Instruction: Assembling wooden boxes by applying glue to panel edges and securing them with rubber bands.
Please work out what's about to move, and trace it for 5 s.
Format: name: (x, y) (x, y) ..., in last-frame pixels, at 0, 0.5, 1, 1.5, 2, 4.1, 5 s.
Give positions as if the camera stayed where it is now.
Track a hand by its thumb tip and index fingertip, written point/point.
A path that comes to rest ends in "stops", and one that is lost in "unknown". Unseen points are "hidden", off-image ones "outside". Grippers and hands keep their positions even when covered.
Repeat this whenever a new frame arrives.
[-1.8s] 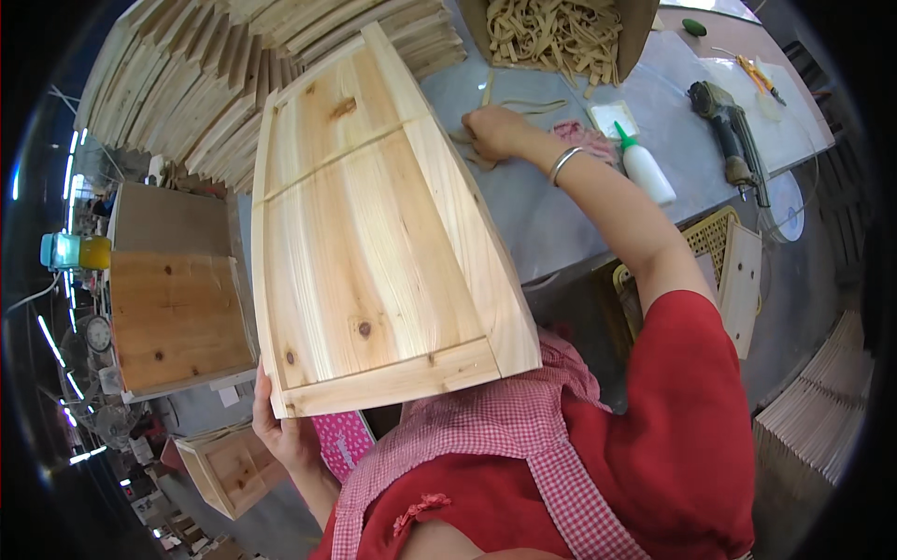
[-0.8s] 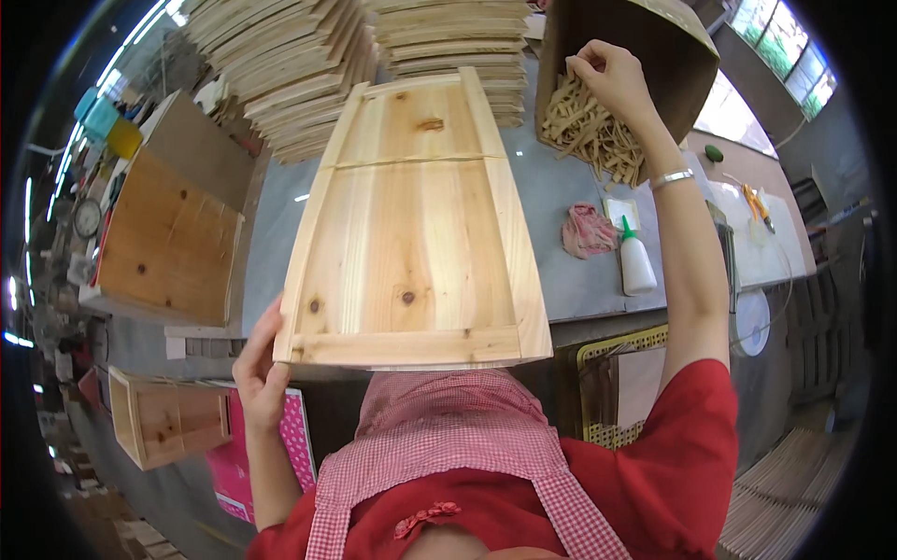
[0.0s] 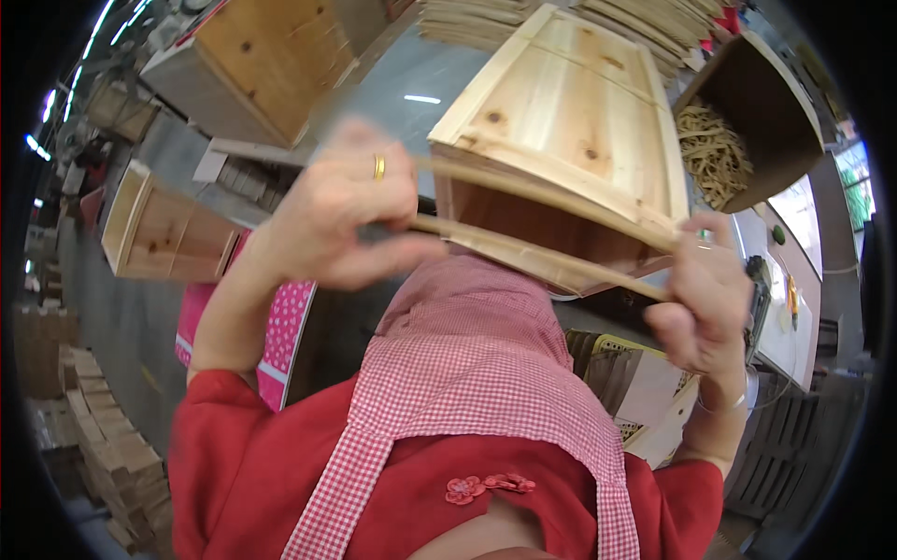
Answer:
wooden box: (561, 147) (561, 147) (561, 147) (540, 149) (551, 144) (626, 80) (566, 75)
tan rubber band: (547, 227) (504, 272) (522, 207) stops
left hand: (424, 250)/(376, 227) (384, 244)/(408, 229) (381, 214)/(404, 192) (533, 47)/(522, 59) (547, 41)/(523, 55) (757, 30)/(746, 27) outside
right hand: (636, 307)/(671, 295) (615, 307)/(621, 313) (662, 292)/(664, 286) (654, 92)/(648, 103) (638, 79)/(640, 109) (662, 94)/(647, 103) unknown

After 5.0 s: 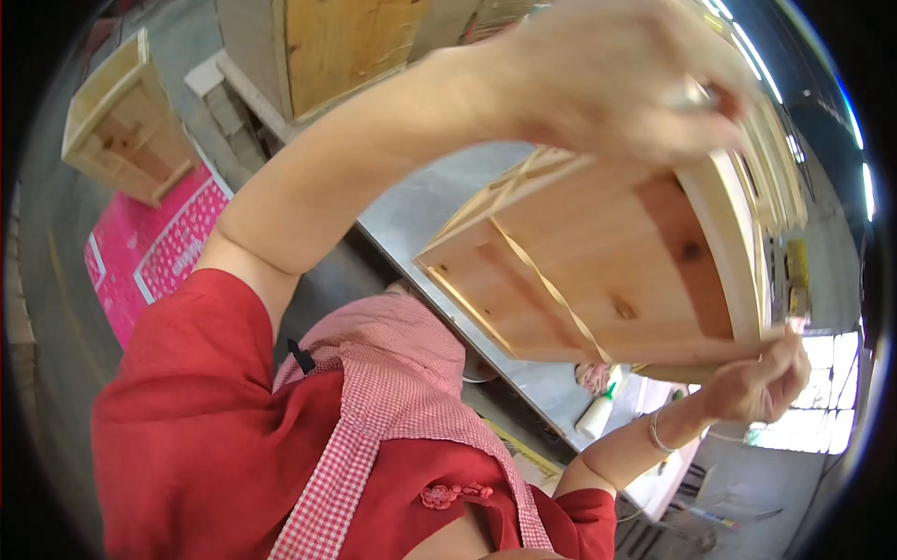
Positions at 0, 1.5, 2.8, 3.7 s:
wooden box: (603, 259) (574, 280) (737, 196) (664, 214)
left hand: (708, 118)/(695, 87) (498, 94)/(486, 107) (685, 120)/(691, 112) (675, 60)/(673, 96)
right hand: (790, 341)/(787, 334) (804, 311)/(783, 320) (779, 341)/(765, 339) (751, 206)/(736, 216)

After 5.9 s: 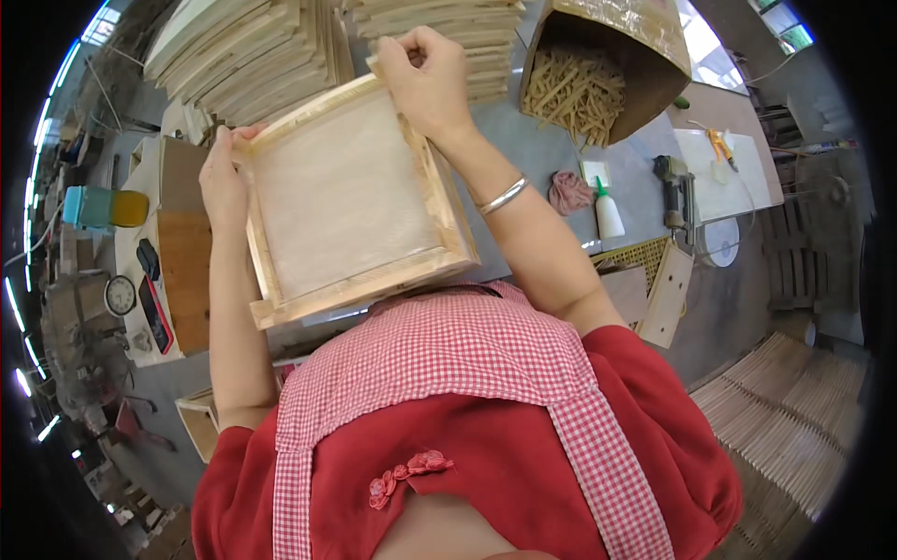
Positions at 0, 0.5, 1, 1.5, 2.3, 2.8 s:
wooden box: (353, 199) (345, 238) (346, 220) (342, 207) stops
tan rubber band: hidden hidden (555, 120) (314, 242) (308, 138) (352, 255)
left hand: (224, 131)/(257, 133) (199, 159)/(233, 159) (203, 148)/(231, 140) (313, 220)/(280, 180) (225, 222)/(215, 223) (290, 324)/(257, 317)
right hand: (387, 42)/(395, 55) (535, 122)/(543, 127) (543, 129)/(548, 133) (355, 258)/(378, 236) (463, 87)/(496, 81) (485, 237)/(521, 215)

